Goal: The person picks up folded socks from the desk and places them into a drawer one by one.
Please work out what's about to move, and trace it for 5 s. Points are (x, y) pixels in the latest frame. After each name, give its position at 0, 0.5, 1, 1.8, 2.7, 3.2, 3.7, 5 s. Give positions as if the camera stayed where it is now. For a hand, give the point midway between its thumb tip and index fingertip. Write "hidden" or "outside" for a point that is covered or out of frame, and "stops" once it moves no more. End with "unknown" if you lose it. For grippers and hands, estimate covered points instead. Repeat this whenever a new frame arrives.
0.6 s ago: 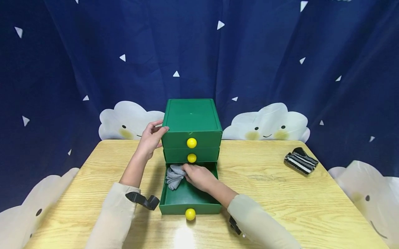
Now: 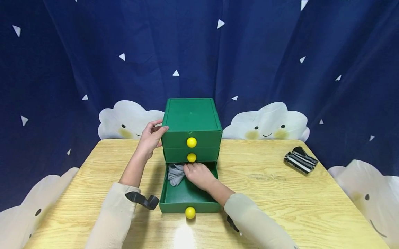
black and white striped socks: (300, 160) (300, 160) (300, 160) (300, 160) (301, 161) (297, 161) (296, 160) (282, 155)
right hand: (189, 168) (192, 169) (199, 171) (257, 152) (310, 168) (302, 165) (302, 165) (288, 155)

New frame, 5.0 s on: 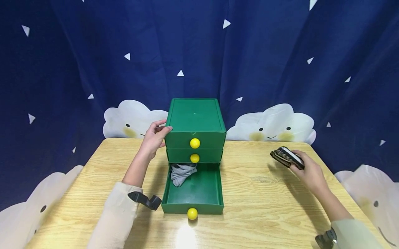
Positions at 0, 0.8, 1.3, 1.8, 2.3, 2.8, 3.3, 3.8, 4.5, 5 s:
black and white striped socks: (287, 158) (256, 165) (227, 176) (203, 184) (200, 179) (200, 178) (202, 177) (204, 175) (204, 175) hidden
green drawer with yellow knob: (193, 192) (193, 192) (193, 192) (193, 192) (193, 192) (193, 192) (193, 192) (192, 189) (195, 180) (194, 168)
right hand: (294, 158) (264, 168) (234, 179) (212, 188) (206, 181) (205, 179) (200, 189) (192, 212) (196, 195) (195, 173)

